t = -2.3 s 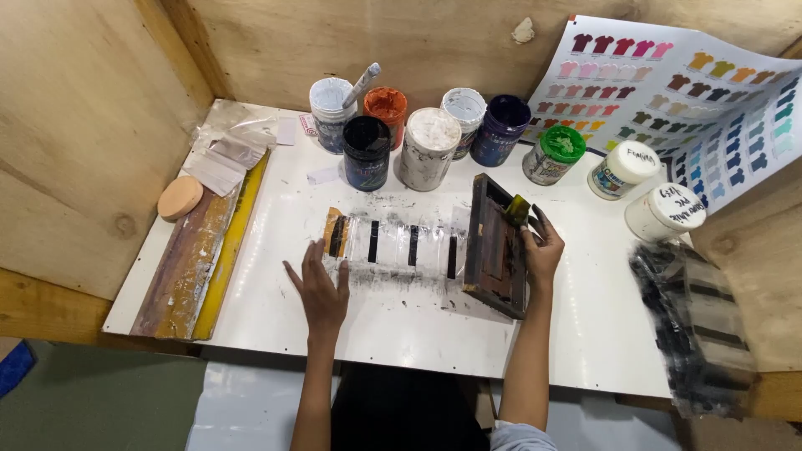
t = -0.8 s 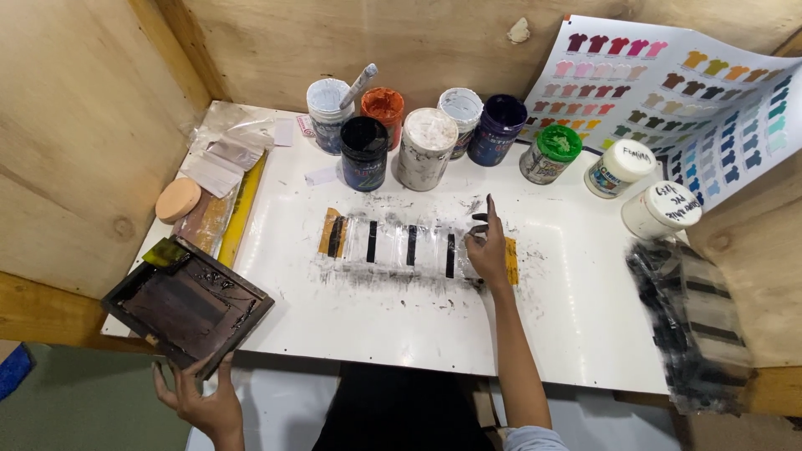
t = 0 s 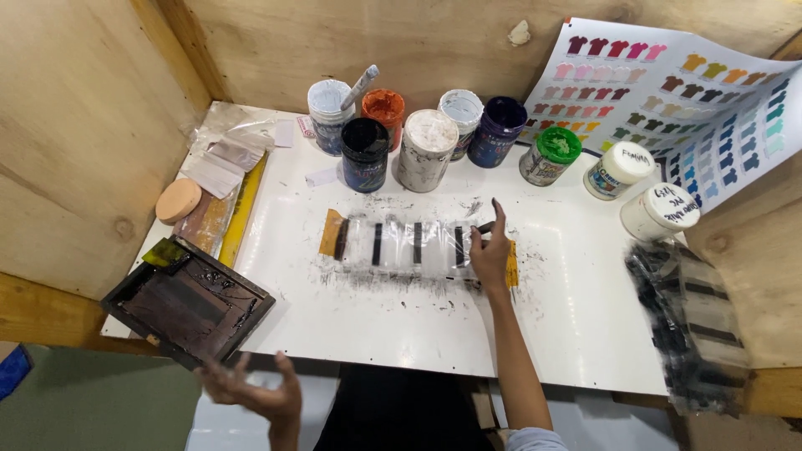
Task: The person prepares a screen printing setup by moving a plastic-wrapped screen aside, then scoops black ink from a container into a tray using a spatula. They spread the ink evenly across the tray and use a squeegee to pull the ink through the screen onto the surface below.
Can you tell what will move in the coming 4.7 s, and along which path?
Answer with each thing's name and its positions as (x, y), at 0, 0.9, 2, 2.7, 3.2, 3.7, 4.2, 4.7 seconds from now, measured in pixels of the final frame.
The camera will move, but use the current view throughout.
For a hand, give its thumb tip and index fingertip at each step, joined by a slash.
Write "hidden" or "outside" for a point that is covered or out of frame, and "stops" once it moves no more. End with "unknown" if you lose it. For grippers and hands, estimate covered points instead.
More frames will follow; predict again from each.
clear plastic sheet with black stripes: (414, 246) (604, 253) (726, 310) (719, 319) (740, 316) (728, 309) (717, 315) (715, 328)
left hand: (275, 351)/(244, 355) (566, 267)/(617, 274) (687, 218)/(666, 232) (669, 265)/(649, 231) (675, 263)/(651, 226) (678, 254)/(666, 216) (678, 256)/(678, 219) (521, 215)/(492, 179)
right hand: (475, 228)/(495, 201) (676, 234)/(735, 225) (752, 374)/(798, 389) (769, 388)/(779, 376) (798, 382)/outside (753, 387)/(769, 383) (723, 396)/(739, 401) (699, 389)/(723, 396)

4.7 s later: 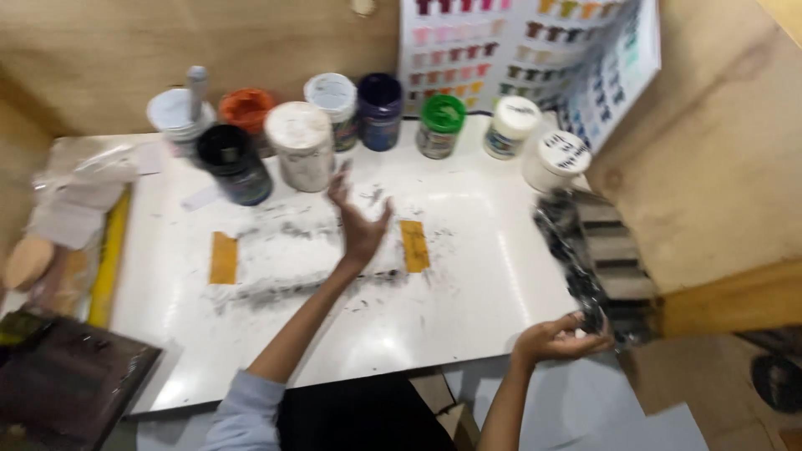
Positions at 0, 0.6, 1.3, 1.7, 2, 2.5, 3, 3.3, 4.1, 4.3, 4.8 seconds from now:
black ink jar: (234, 164) (204, 208) (220, 261) (228, 267) (228, 267) (224, 267) stops
ink-covered black spatula: hidden hidden (262, 290) (293, 271) (268, 291) (272, 294) (279, 287) (271, 277) (263, 278) (259, 288) (259, 277)
left hand: (390, 201)/(345, 176) (249, 216)/(169, 207) (264, 267)/(194, 258) (265, 276)/(182, 247) (261, 281)/(206, 252) (260, 278)/(205, 252) (261, 280)/(205, 253) (256, 278)/(200, 253) (251, 278)/(196, 254) (250, 279)/(195, 255) (258, 279)/(201, 255)
right hand: (584, 317)/(603, 316) (357, 282)/(350, 276) (278, 309)/(269, 282) (298, 281)/(285, 272) (268, 292)/(257, 289) (271, 292)/(260, 289) (279, 285)/(273, 283) (274, 277)/(266, 272) (267, 277)/(256, 272) (264, 286)/(253, 284) (265, 278)/(256, 276)

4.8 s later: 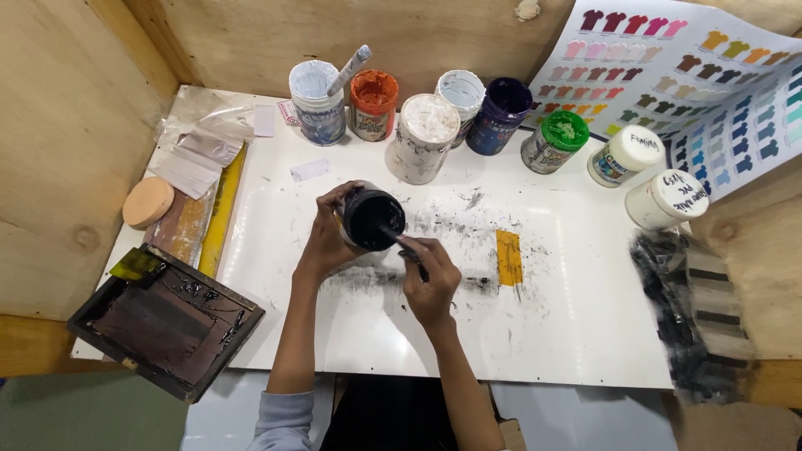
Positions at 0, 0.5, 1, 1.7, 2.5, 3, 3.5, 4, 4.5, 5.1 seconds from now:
black ink jar: (371, 219) (378, 221) (380, 223) (378, 221) (377, 219) (377, 219) (380, 218) (375, 213) (363, 203) (332, 173)
ink-covered black spatula: (401, 243) (409, 238) (410, 234) (418, 257) (415, 246) (411, 255) (415, 257) (404, 250) (398, 235) (359, 151)
left hand: (382, 243)/(345, 205) (386, 245)/(355, 210) (387, 244)/(358, 208) (387, 243)/(358, 208) (386, 243)/(353, 207) (386, 241)/(351, 209) (388, 239)/(356, 209) (380, 227)/(353, 208) (371, 216)/(335, 204) (360, 194)/(298, 182)
right hand: (405, 246)/(399, 241) (414, 237)/(406, 233) (413, 231)/(408, 229) (423, 256)/(418, 253) (420, 246)/(417, 242) (415, 255)/(410, 254) (414, 256)/(413, 256) (413, 249)/(407, 247) (413, 236)/(408, 236) (401, 242)/(396, 211)

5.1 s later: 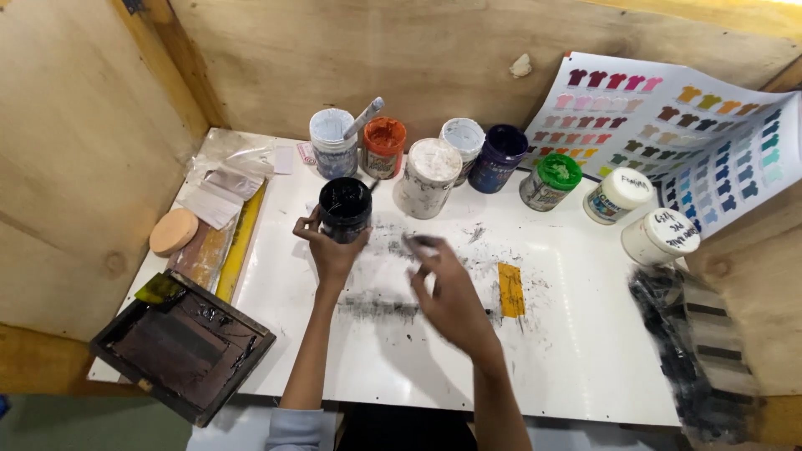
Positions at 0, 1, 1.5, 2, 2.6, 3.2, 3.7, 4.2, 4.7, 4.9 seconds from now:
dark wooden printing screen: (183, 346) (183, 346) (185, 345) (192, 345) (159, 341) stops
small yellow squeegee: (159, 289) (159, 289) (164, 286) (177, 282) (184, 276) stops
black ink jar: (345, 209) (353, 179) stops
ink-covered black spatula: (371, 189) (382, 153) stops
blank clear plastic sheet: hidden hidden hidden hidden hidden hidden (230, 168) (225, 172) (207, 161) (201, 154)
left hand: (370, 229)/(313, 217) (368, 218)/(289, 209) (240, 377)/(168, 414) (194, 401)/(146, 425) (109, 404)/(78, 401) (237, 219)/(213, 180) (226, 217)/(210, 177) (208, 174)/(180, 133) (175, 142)/(144, 101) (166, 124)/(161, 87)

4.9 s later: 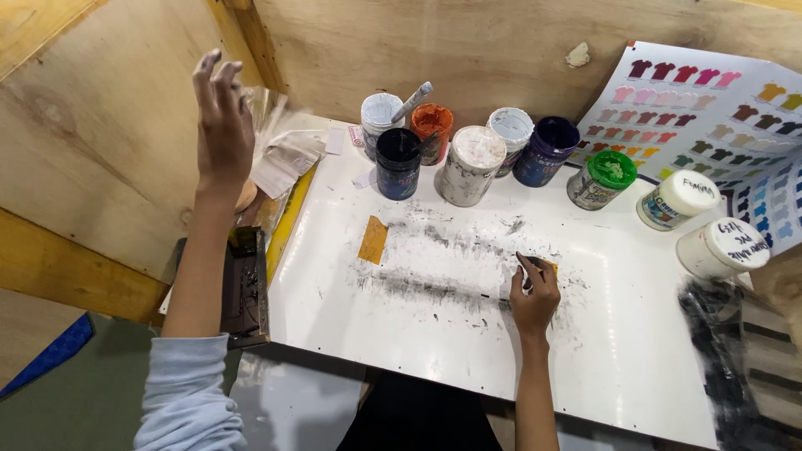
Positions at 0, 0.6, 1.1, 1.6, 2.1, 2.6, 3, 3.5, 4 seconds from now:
blank clear plastic sheet: (266, 128) (391, 233) (429, 251) (455, 253) (454, 259) stops
left hand: (240, 99)/(238, 64) (404, 224)/(412, 176) (416, 221)/(401, 200) (385, 218)/(368, 203) (398, 229)/(387, 214) (400, 231)/(393, 216) stops
right hand: (523, 269)/(521, 255) (452, 259)/(446, 223) (480, 243)/(452, 218) (553, 240)/(562, 236) (528, 245)/(542, 235) (533, 247)/(551, 233) stops

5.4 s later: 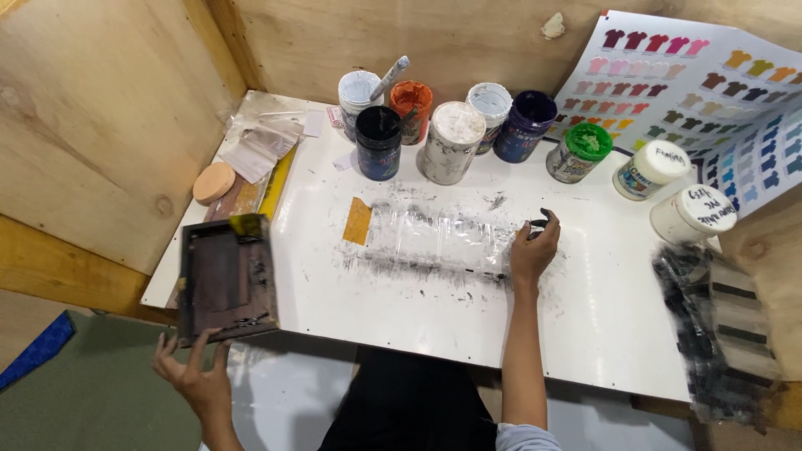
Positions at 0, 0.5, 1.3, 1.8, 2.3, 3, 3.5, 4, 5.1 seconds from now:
dark wooden printing screen: (227, 279) (325, 255) (388, 232) stops
small yellow squeegee: (247, 227) (352, 207) (416, 192) (408, 192) stops
ink-covered black spatula: (409, 118) (409, 118) (409, 118) (409, 118) (409, 118) (407, 116) (426, 115) (445, 119) (440, 198)
left hand: (227, 344)/(214, 334) (314, 316)/(305, 301) (373, 282)/(365, 270) (375, 282)/(363, 272) (376, 285)/(367, 275) (383, 280)/(336, 251) (381, 278)/(340, 255) stops
right hand: (528, 225)/(544, 211) (528, 224)/(541, 212) (529, 225)/(542, 211) (529, 225)/(541, 210) (504, 215)/(506, 201) (402, 118)/(407, 113) (453, 104)/(456, 100) (494, 116)/(497, 109) (483, 193)/(480, 188)

